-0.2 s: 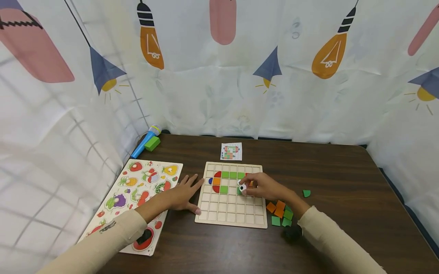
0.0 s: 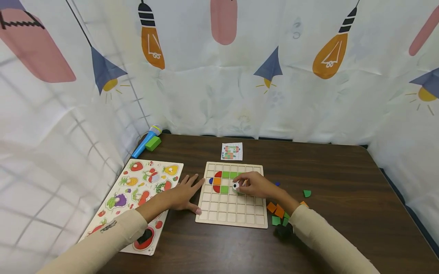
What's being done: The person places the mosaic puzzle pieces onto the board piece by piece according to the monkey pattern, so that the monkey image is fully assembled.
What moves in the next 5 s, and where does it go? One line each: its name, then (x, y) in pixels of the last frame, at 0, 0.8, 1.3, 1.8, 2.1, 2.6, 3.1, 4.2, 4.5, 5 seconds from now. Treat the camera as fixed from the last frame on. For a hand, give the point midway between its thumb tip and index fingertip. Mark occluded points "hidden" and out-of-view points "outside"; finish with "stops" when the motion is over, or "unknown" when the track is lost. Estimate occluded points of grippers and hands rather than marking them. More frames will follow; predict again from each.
white eye tile: (235, 186) (225, 181) stops
orange square tile: (272, 207) (272, 207) (272, 207) (272, 207) (272, 207) (272, 207) (271, 207) (271, 205) (262, 202) (244, 201)
right hand: (228, 188) (217, 184) (219, 184) (226, 178) (241, 179) (264, 206) (265, 209) (261, 208) (254, 208) (236, 206)

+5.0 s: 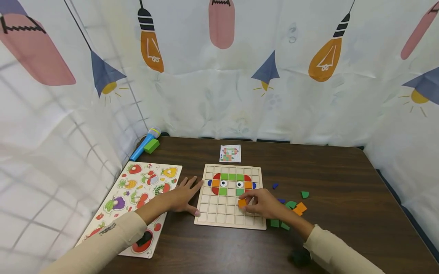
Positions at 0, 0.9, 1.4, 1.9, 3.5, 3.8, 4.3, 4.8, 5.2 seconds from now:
orange square tile: (242, 202) (223, 199) stops
right hand: (234, 208) (216, 203) (218, 203) (240, 203) (297, 211) stops

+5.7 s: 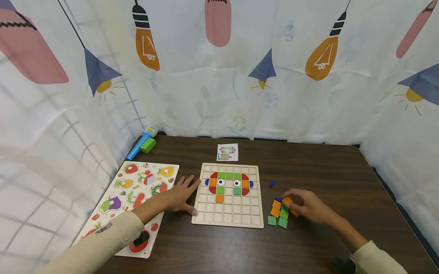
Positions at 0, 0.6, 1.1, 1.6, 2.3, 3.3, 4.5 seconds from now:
orange square tile: (287, 202) (251, 200) (232, 200) (228, 199) stops
right hand: (279, 204) (243, 205) (224, 203) (221, 202) (223, 201) (286, 212) (291, 215)

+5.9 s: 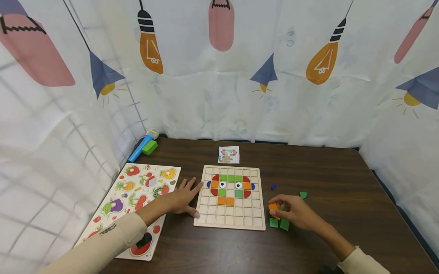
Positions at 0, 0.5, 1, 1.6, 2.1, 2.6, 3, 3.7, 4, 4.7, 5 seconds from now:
orange square tile: (273, 206) (237, 212) (229, 210) stops
orange square tile: (278, 206) (278, 206) (278, 206) (278, 206) (278, 206) (277, 204) (276, 203) (271, 204) (259, 209) (234, 220) (230, 219)
right hand: (264, 211) (230, 216) (223, 214) (249, 206) (273, 210) (272, 208) (269, 206) (261, 207) (250, 213) (225, 224) (223, 224)

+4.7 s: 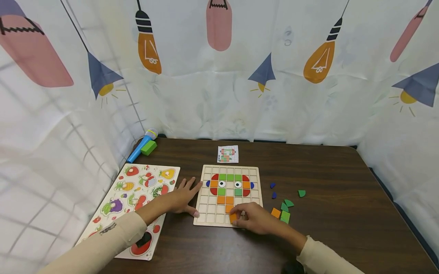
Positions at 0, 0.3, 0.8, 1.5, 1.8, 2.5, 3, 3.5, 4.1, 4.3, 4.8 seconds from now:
green square tile: (273, 222) (273, 222) (273, 222) (273, 222) (273, 222) (272, 222) (273, 222) (263, 214) (241, 207) (236, 209) (224, 208)
right hand: (224, 223) (223, 222) (226, 223) (234, 218) (259, 218) (265, 226) (263, 226) (253, 220) (234, 212) (228, 213) (217, 213)

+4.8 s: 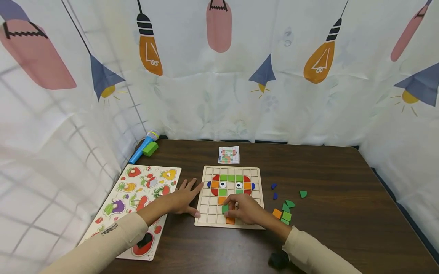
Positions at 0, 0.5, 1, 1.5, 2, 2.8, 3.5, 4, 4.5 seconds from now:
green square tile: (285, 221) (285, 221) (285, 221) (285, 221) (285, 221) (285, 223) (284, 223) (280, 220) (246, 216)
right hand: (218, 213) (214, 212) (213, 212) (223, 204) (256, 209) (277, 227) (277, 228) (270, 224) (237, 221)

